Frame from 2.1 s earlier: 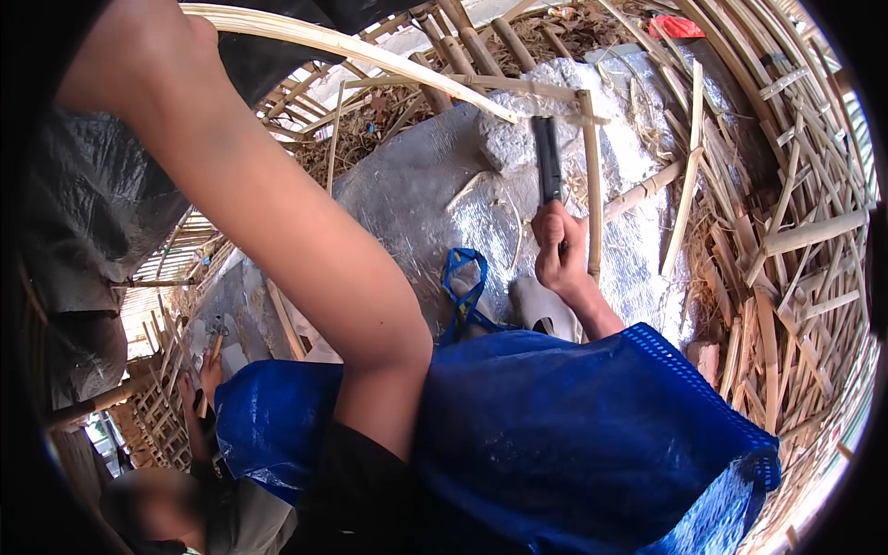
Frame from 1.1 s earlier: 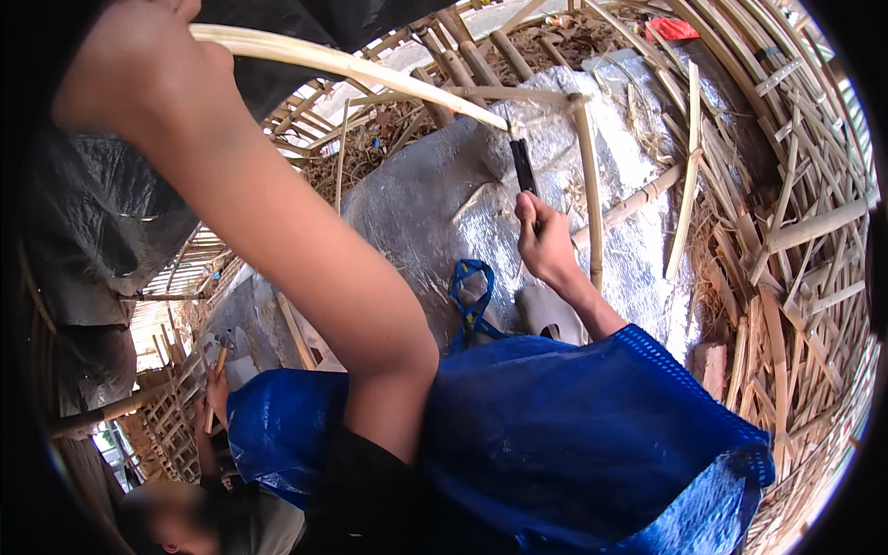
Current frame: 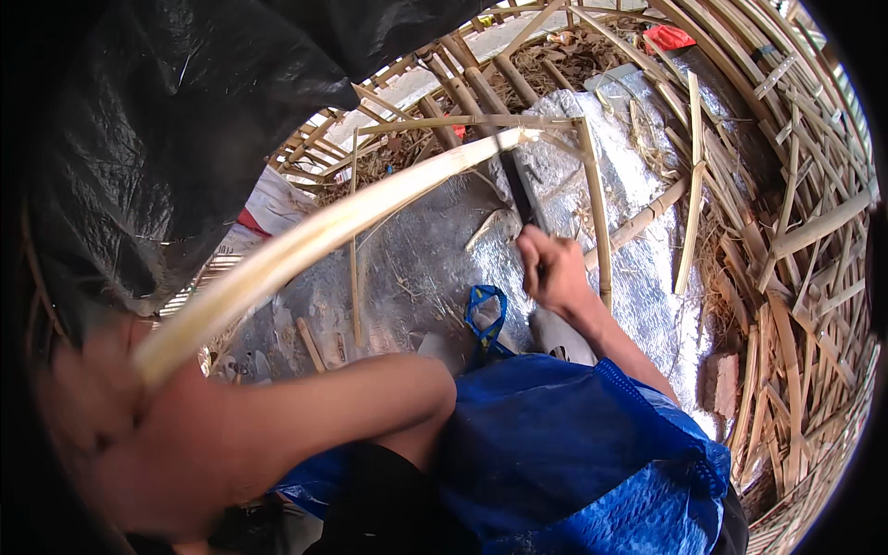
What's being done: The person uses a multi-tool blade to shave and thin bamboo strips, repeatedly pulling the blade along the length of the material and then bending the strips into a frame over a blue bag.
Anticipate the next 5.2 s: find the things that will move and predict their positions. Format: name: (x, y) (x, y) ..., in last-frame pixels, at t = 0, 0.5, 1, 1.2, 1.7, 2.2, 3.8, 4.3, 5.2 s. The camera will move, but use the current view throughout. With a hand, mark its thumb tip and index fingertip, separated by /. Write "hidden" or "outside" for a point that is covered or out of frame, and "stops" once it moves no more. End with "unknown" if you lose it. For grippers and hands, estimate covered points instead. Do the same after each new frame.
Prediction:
long pale bamboo strip: (382, 197) (416, 117) (429, 157) (413, 150) (447, 96) (438, 102) (425, 113) (446, 153) hidden
black multi-tool knife: (522, 194) (535, 192) (542, 198) (554, 206) (566, 158) (631, 131) (638, 159) (644, 158) (581, 181)
left hand: (51, 361)/(91, 376) (64, 278)/(103, 304) (107, 283)/(137, 303) (95, 289)/(128, 309) (139, 215)/(162, 250) (106, 300)/(136, 319) (107, 296)/(136, 316) (106, 353)/(131, 374) unknown
right hand: (527, 229)/(534, 247) (532, 231)/(536, 224) (546, 228)/(564, 225) (554, 228)/(563, 239) (555, 175)/(579, 182) (612, 141)/(611, 163) (633, 168)/(622, 197) (636, 167)/(628, 189) (578, 185)/(568, 217)

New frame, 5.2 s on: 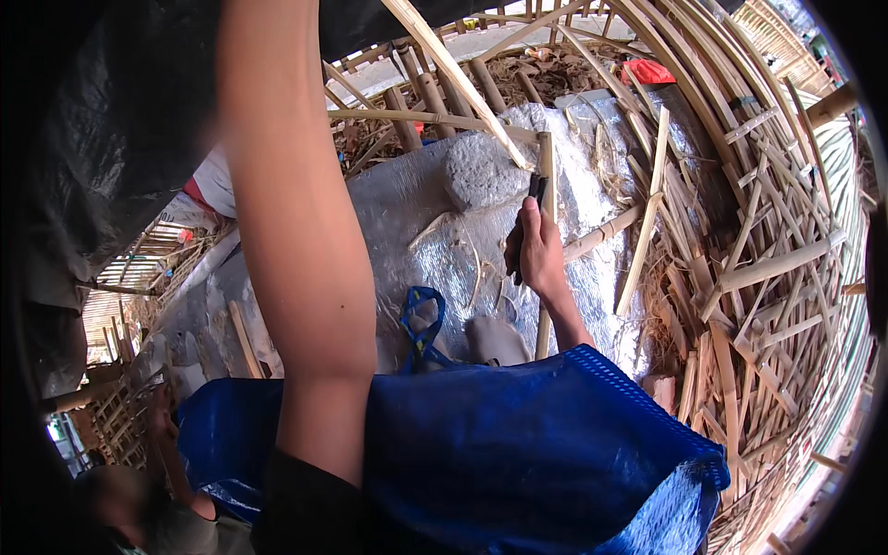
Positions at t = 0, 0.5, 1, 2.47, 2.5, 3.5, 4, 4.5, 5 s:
long pale bamboo strip: hidden hidden (416, 67) (281, 175) (283, 181) (306, 221) (341, 154) (422, 33) (510, 143)
black multi-tool knife: (536, 197) (522, 208) (509, 210) (529, 210) (530, 208) (485, 261) (494, 269) (659, 272) (588, 238)
right hand: (533, 200)/(517, 230) (527, 200)/(515, 243) (511, 204)/(506, 249) (524, 204)/(531, 248) (525, 203)/(532, 247) (477, 266)/(491, 288) (484, 291)/(500, 295) (631, 299)/(624, 288) (567, 270)/(547, 275)

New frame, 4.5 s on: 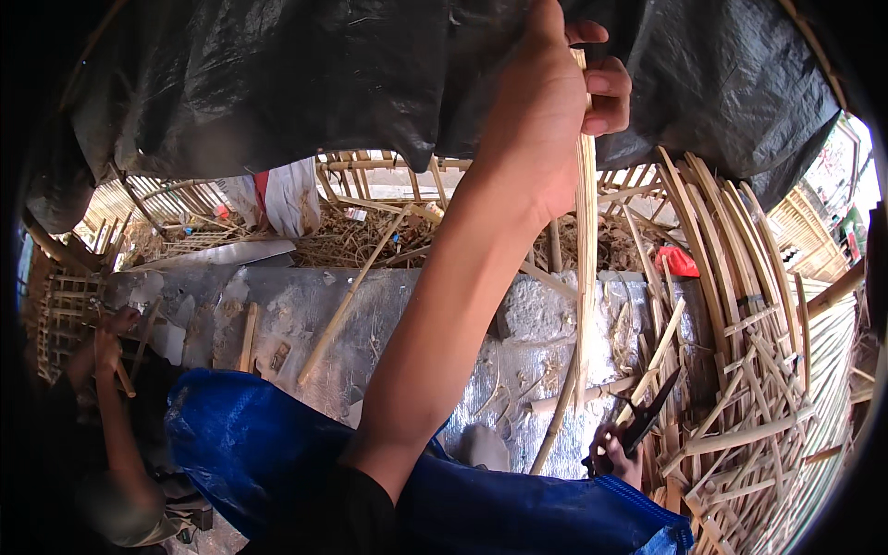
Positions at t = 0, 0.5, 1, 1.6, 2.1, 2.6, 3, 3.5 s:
long pale bamboo strip: (587, 236) (567, 301) (548, 327) (594, 303) (631, 216) (616, 206) (619, 203) (556, 231)
black multi-tool knife: (638, 423) (594, 386) (607, 398) (651, 304) (589, 337) (615, 323) (573, 308) (545, 306)
left hand: outside/(589, 41) (533, 71)/(561, 100) (486, 133)/(501, 153) (659, 298)/(608, 324) outside/(686, 43) outside/(698, 46) outside/(699, 43) outside
right hand: (611, 439)/(607, 431) (572, 405)/(552, 406) (557, 419)/(584, 422) (627, 272)/(609, 291) (606, 332)/(568, 353) (637, 311)/(591, 329) (587, 284)/(553, 316) (544, 316)/(522, 339)

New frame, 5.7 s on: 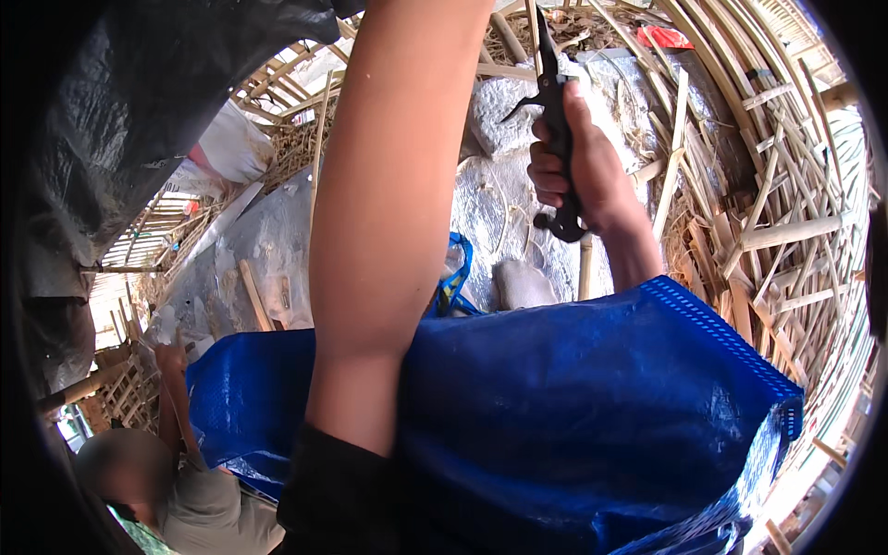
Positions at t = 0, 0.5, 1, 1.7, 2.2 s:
black multi-tool knife: (555, 125) (559, 124) (572, 147) (553, 118) (551, 123)
right hand: (570, 86)/(549, 137) (572, 90)/(530, 112) (587, 84)/(547, 128) (550, 110)/(527, 135) (551, 141)/(531, 117)

